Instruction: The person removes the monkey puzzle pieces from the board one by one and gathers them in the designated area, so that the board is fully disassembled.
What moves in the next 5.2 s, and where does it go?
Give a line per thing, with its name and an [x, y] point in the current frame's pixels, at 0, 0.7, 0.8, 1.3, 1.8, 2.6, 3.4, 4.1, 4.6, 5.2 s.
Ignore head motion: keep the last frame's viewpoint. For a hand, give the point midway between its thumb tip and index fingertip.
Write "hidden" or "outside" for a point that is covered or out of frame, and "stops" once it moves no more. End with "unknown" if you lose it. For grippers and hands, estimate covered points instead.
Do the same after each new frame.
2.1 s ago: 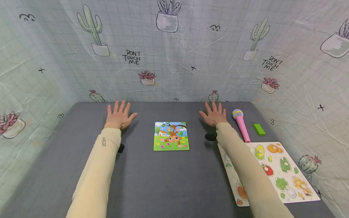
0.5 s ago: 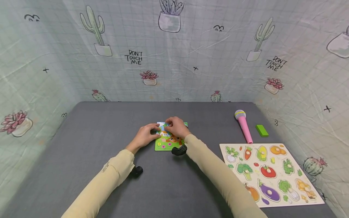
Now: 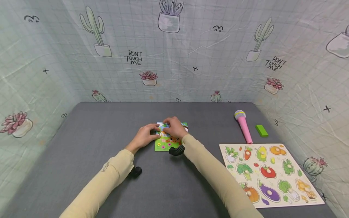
jigsaw corner piece with sky and green tree: [162, 127] [162, 127] [162, 127] [164, 127] [173, 122] [192, 116] stops
right hand: [161, 127] [161, 127] [161, 126] [164, 126] [172, 122] [191, 116] [192, 119] [190, 117] [172, 125] [167, 129]

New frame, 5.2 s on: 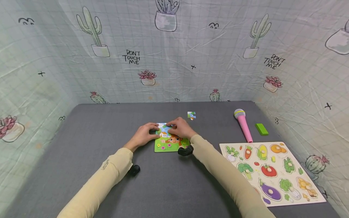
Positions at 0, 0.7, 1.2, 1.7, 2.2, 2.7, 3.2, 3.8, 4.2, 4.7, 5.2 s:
jigsaw edge piece with monkey legs: [170, 128] [170, 128] [170, 126] [171, 127] [170, 130] [172, 128] [184, 118] [200, 114] stops
right hand: [166, 128] [165, 129] [169, 128] [169, 128] [169, 130] [169, 129] [182, 118] [200, 113] [202, 115] stops

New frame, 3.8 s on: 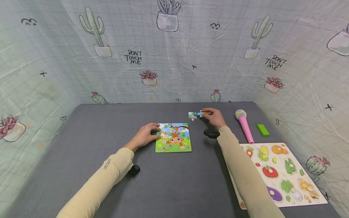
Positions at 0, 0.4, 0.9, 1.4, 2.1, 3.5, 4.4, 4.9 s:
right hand: [201, 112] [203, 114] [204, 116] [205, 116] [198, 116] [178, 132] stops

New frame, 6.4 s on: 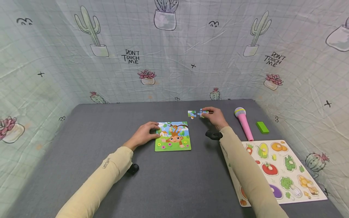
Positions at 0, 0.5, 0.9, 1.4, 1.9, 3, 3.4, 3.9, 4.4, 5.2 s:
jigsaw corner piece with dark branch: [204, 112] [213, 111] [217, 114] stops
right hand: [201, 112] [212, 111] [216, 114] [216, 115] [215, 116] [202, 111] [175, 123] [163, 134] [162, 135] [162, 138]

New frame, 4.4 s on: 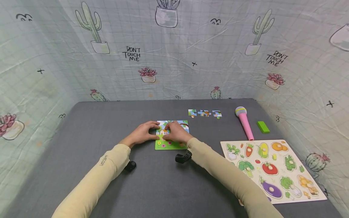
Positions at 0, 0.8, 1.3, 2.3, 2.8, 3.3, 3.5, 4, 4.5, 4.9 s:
jigsaw edge piece with little house: [162, 134] [163, 133] [165, 133] [189, 123] [196, 121] stops
right hand: [162, 134] [162, 136] [163, 134] [187, 121] [195, 120] [194, 122] [194, 123] [194, 123] [191, 120] [177, 126]

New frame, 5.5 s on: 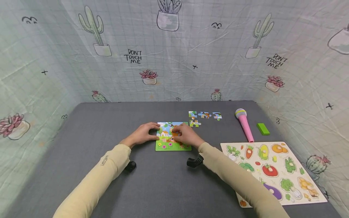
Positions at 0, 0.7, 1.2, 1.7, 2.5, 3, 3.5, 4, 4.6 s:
jigsaw center piece with monkey face: [173, 136] [174, 136] [174, 135] [173, 135] [174, 135] [174, 134] [186, 126] [207, 119] [206, 123]
right hand: [171, 136] [171, 135] [170, 136] [170, 137] [170, 136] [170, 136] [181, 126] [203, 118] [204, 123]

